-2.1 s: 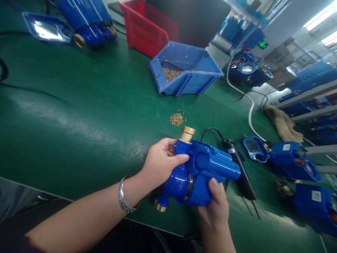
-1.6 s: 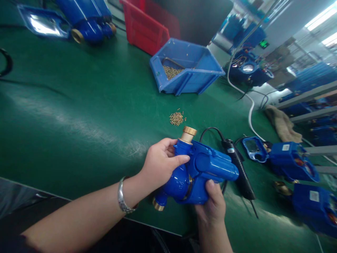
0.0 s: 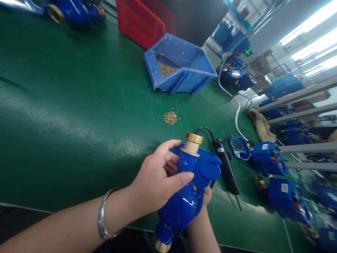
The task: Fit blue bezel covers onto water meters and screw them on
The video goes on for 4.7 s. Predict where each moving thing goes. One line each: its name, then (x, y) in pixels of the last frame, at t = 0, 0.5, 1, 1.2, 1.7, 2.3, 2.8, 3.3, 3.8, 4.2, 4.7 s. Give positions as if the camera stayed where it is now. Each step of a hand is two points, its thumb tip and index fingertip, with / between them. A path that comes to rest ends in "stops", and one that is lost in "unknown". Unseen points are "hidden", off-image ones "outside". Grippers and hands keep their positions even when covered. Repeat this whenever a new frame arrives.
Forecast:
blue water meter: (187, 188) (187, 183) (187, 182) (189, 175) (192, 176) (190, 180) (192, 182) (189, 180) (198, 197) (202, 208) (171, 190)
left hand: (193, 174)/(182, 146) (188, 158)/(176, 138) (186, 156)/(179, 136) (187, 163)/(181, 137) (186, 185)/(177, 136) (182, 166)/(178, 137) (183, 168)/(178, 138) (182, 166)/(179, 137) (190, 195)/(200, 155) (198, 230)/(210, 176) (179, 175)/(159, 141)
right hand: (204, 176)/(187, 172) (212, 182)/(202, 172) (212, 180)/(205, 170) (209, 177)/(204, 159) (208, 183)/(205, 162) (204, 188)/(201, 165) (204, 193)/(202, 166) (204, 184)/(198, 168) (207, 180)/(195, 176) (213, 184)/(197, 178) (197, 179)/(190, 149)

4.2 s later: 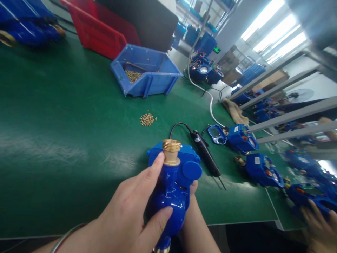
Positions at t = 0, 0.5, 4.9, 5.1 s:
blue water meter: (174, 190) (140, 181) hidden hidden
left hand: (164, 206)/(161, 157) (142, 164)/(130, 140) unknown
right hand: (188, 169)/(176, 168) (156, 163)/(155, 142) (259, 138)/(257, 138) (253, 142)/(249, 142)

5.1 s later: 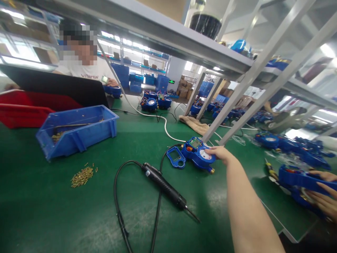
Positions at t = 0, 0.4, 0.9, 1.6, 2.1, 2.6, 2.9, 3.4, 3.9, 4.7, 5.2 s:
blue water meter: (200, 154) (199, 161) (138, 230) outside outside outside outside outside outside outside outside
blue bezel cover: (176, 157) (176, 157) (176, 157) (176, 157) (176, 157) (176, 157) (176, 157) (176, 157) (175, 158) (167, 177) (146, 240)
right hand: (206, 147)/(205, 148) (207, 153)/(203, 154) (146, 227)/(156, 200) (106, 232)/(127, 203) (131, 180)/(141, 164) (58, 226)/(74, 206) (59, 224)/(76, 205) (52, 227)/(75, 206) (169, 154)/(170, 158) (161, 175)/(161, 164) outside/(116, 252)

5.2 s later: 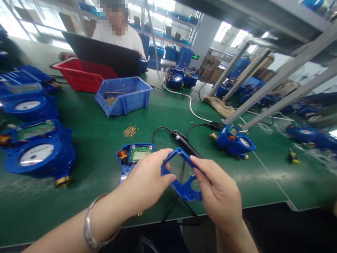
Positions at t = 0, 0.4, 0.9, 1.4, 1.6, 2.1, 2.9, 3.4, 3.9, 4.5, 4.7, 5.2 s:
blue water meter: (134, 162) (134, 162) (134, 162) (134, 162) (134, 162) (134, 162) (134, 162) (134, 162) (136, 175) (137, 175) stops
blue bezel cover: (183, 174) (199, 188) (215, 196) (201, 192) (198, 186) (198, 183) (185, 181) (149, 165) (138, 154) stops
left hand: (170, 172)/(176, 160) (187, 181)/(183, 177) (204, 220)/(198, 223) (192, 217)/(196, 182) (198, 224)/(208, 185) (195, 211)/(198, 188) (193, 222)/(193, 190) (128, 161)/(142, 163) (132, 167)/(124, 148) (132, 165)/(126, 148) (133, 157)/(128, 147) (134, 155)/(129, 147)
right hand: (196, 170)/(187, 158) (211, 179)/(201, 171) (228, 188)/(220, 180) (218, 185)/(210, 175) (216, 181)/(209, 172) (213, 177)/(207, 168) (211, 185)/(195, 167) (143, 177)/(159, 147) (138, 164)/(133, 140) (144, 164)/(136, 140) (144, 166)/(137, 139) (147, 138)/(140, 148)

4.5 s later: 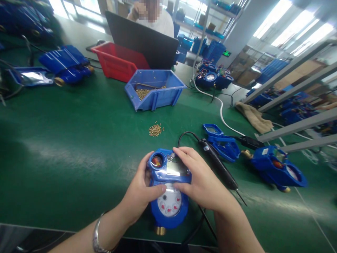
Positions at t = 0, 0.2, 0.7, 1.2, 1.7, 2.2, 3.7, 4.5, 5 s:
blue water meter: (168, 193) (169, 192) (169, 191) (168, 191) (167, 176) (158, 184) (141, 180) (135, 163) (134, 164)
blue bezel cover: (170, 166) (170, 166) (170, 165) (169, 165) (164, 207) (153, 216) hidden hidden hidden
small brass screws: hidden hidden hidden hidden hidden hidden hidden (165, 132) (166, 143)
left hand: (167, 183)/(155, 154) (170, 173)/(158, 154) (169, 169)/(159, 154) (168, 170)/(160, 155) (153, 193)/(159, 152) (138, 169)/(152, 175) (133, 176)/(141, 170) (123, 162)/(133, 161) (122, 163)/(129, 162)
right hand: (177, 181)/(171, 150) (176, 183)/(173, 149) (181, 149)/(171, 157) (181, 149)/(174, 157) (183, 203)/(184, 161) (173, 205)/(172, 188) (147, 176)/(131, 170) (158, 125)/(161, 125) (165, 141)/(167, 141)

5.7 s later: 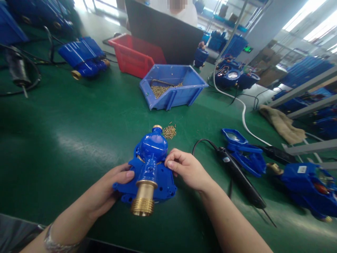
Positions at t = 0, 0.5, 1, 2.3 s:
small brass screws: (166, 164) (175, 160) (173, 190) (178, 123)
right hand: (165, 163)/(167, 165) (173, 163)/(172, 159) (174, 190)/(172, 194) (177, 119)/(177, 122)

